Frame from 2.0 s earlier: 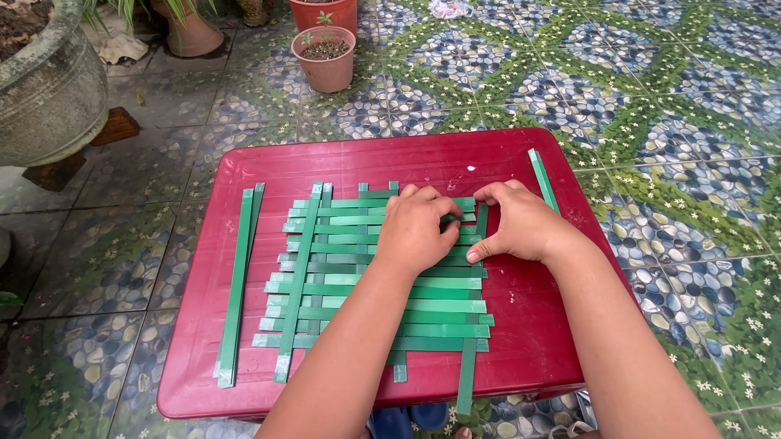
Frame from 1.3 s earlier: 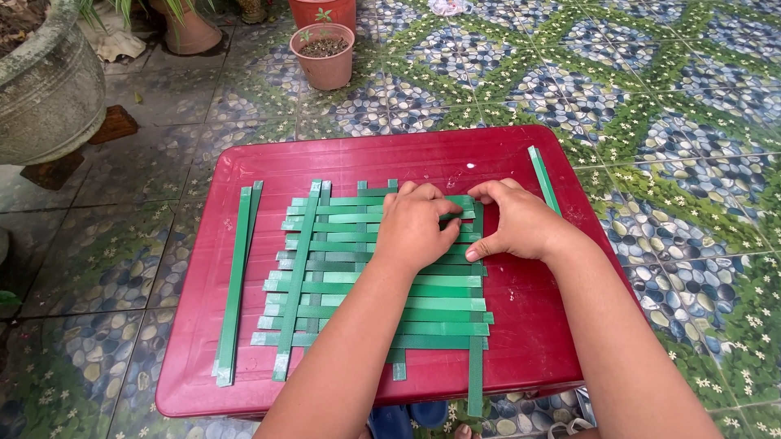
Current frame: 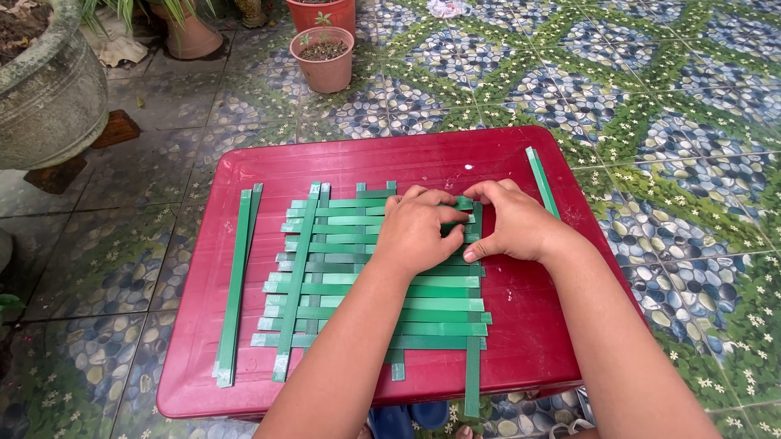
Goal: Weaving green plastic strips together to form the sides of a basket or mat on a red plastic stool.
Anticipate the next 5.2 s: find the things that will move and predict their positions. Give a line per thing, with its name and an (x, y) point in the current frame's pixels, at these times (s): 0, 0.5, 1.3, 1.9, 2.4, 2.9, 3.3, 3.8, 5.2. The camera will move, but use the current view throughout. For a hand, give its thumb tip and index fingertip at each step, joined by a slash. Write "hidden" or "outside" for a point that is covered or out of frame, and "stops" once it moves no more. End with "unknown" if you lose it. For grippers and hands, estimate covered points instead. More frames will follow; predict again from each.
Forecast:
left hand: (460, 230)/(464, 220) (458, 228)/(460, 215) (456, 228)/(462, 217) (456, 229)/(462, 218) (456, 227)/(466, 215) (442, 201)/(447, 187) (433, 202)/(441, 196) (455, 209)/(457, 199) (450, 206)/(455, 197)
right hand: (463, 266)/(467, 195) (462, 266)/(468, 195) (468, 260)/(474, 198) (462, 258)/(476, 211) (463, 258)/(475, 211) (464, 259)/(478, 213) (465, 261)/(478, 213) (464, 260)/(477, 213) (462, 287)/(464, 262)

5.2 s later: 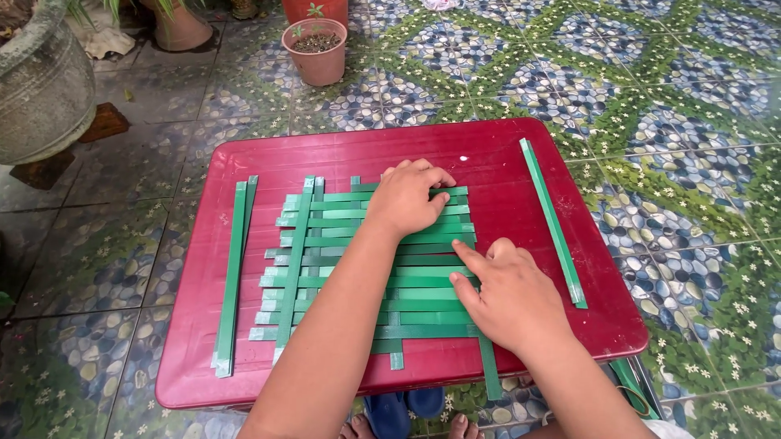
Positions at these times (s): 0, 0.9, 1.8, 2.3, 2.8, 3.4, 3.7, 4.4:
dark green plastic strip: (477, 289) (478, 289) (476, 283) (464, 275) (437, 274) (437, 284) (425, 276) (425, 276)
left hand: (445, 196)/(450, 186) (445, 196)/(450, 187) (441, 192)/(450, 184) (440, 191)/(450, 183) (441, 191)/(449, 182) (436, 182)/(443, 176) (363, 219)/(348, 185) (340, 291)/(335, 257)
right hand: (459, 274)/(459, 250) (464, 269)/(459, 253) (484, 386)/(480, 348) (470, 365)/(468, 346) (442, 357)/(436, 342) (447, 357)/(436, 352) (464, 332)/(448, 322) (508, 264)/(501, 252)

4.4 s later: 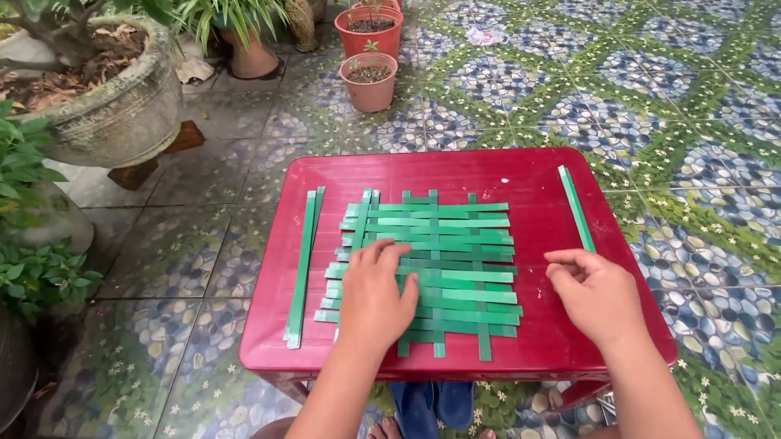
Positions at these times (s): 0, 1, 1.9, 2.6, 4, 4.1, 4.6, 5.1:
woven green strip mat: (422, 267) (431, 267) (447, 274) (461, 288) (457, 305) (458, 305) (468, 228) (470, 209)
dark green plastic strip: (478, 272) (488, 271) (485, 260) (486, 258) (473, 236) (474, 236) (484, 163) (491, 174)
left hand: (409, 277)/(406, 249) (411, 273)/(402, 244) (398, 269)/(391, 258) (370, 250)/(354, 236) (396, 257)/(367, 244) (396, 257)/(390, 263) (379, 225)/(348, 244) (369, 228)/(357, 221)
right hand: (556, 272)/(549, 262) (486, 322)/(506, 336) (536, 292)/(551, 288) (548, 282)/(552, 276) (559, 271)/(552, 262) (562, 270)/(556, 260) (575, 263)/(571, 249) (560, 249)/(562, 229)

